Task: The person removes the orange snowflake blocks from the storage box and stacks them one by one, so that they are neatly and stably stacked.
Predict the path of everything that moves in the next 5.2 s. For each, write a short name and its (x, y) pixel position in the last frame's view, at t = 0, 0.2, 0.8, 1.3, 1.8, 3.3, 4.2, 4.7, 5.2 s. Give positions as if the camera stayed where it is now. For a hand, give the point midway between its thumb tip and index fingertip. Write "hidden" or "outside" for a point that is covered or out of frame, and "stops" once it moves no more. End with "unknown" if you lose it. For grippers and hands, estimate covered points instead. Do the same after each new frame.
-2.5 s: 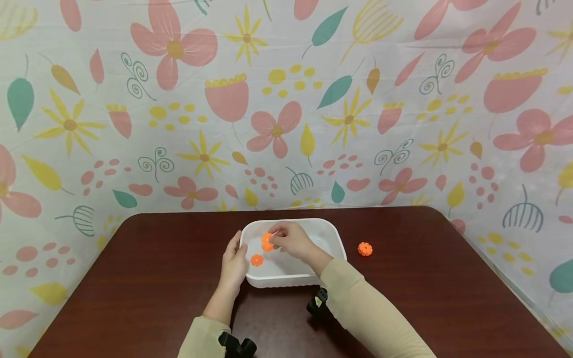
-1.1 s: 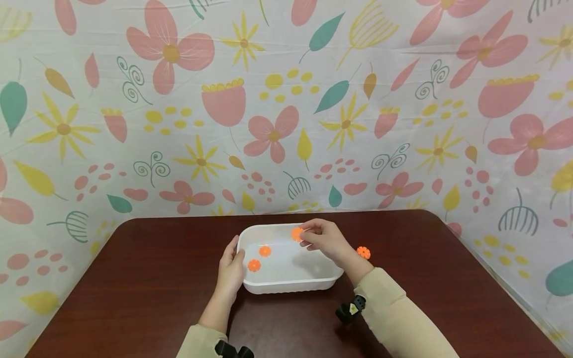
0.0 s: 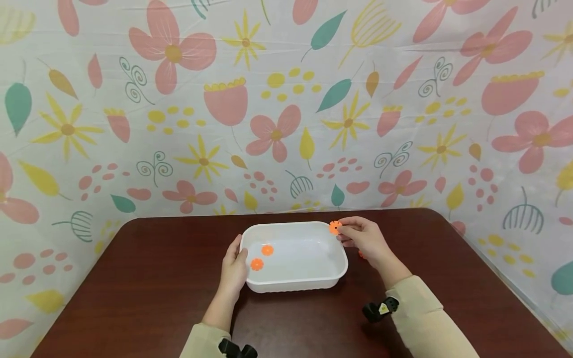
orange snowflake block: (336, 228) (340, 230) (362, 237) (368, 242) (367, 247) stops
right hand: (348, 225) (353, 228) (373, 234) (380, 239) (381, 242) (384, 245) (360, 226) (341, 226) (315, 231)

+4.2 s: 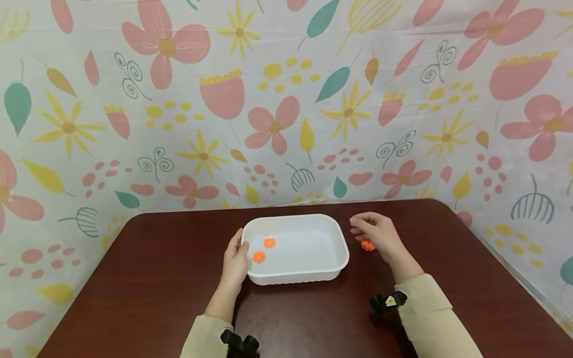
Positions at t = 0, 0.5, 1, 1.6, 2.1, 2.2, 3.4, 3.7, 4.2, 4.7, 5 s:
orange snowflake block: (259, 257) (259, 257) (259, 257) (259, 257) (259, 257) (259, 257) (259, 258) (261, 259) (264, 253) (274, 241) (284, 234)
right hand: (361, 219) (342, 218) (316, 224) (286, 232) (270, 237) (270, 238) (269, 259) (272, 256) (274, 248) (282, 238) (293, 233)

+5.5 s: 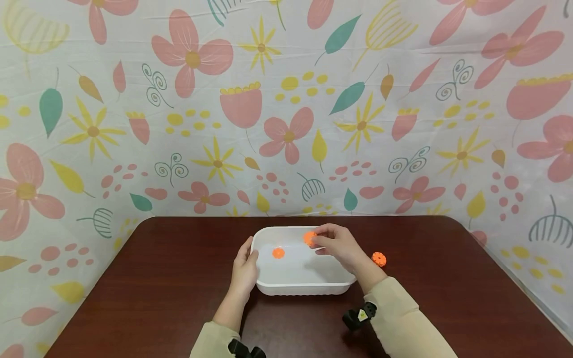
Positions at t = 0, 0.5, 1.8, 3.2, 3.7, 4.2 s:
orange snowflake block: (311, 239) (334, 234) (380, 241) (380, 252) (379, 255) (378, 257)
right hand: (322, 237) (346, 231) (393, 238) (395, 248) (395, 253) (393, 237)

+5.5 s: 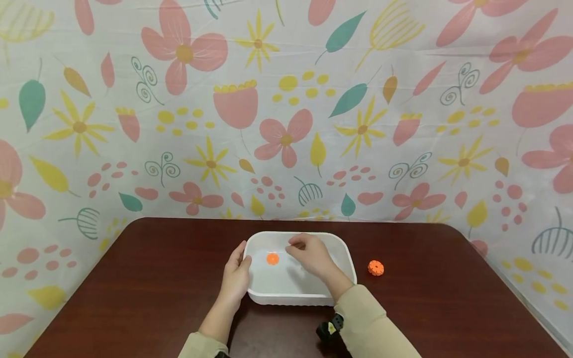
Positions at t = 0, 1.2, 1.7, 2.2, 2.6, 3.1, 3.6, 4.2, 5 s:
orange snowflake block: (273, 259) (273, 259) (272, 259) (275, 267) (279, 268) (281, 264) (284, 257) (304, 243) (322, 237)
right hand: (297, 245) (286, 264) (283, 260) (285, 268) (291, 266) (291, 260) (294, 254) (313, 242) (335, 234)

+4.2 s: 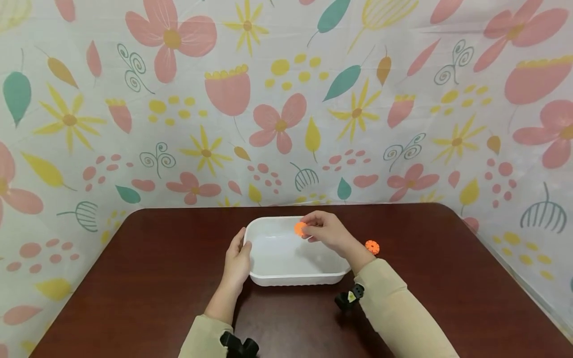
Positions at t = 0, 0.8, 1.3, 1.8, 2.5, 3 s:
orange snowflake block: (301, 229) (319, 222) (331, 220) (347, 220) (368, 232) (374, 242)
right hand: (310, 227) (331, 219) (343, 216) (362, 216) (382, 228) (386, 236)

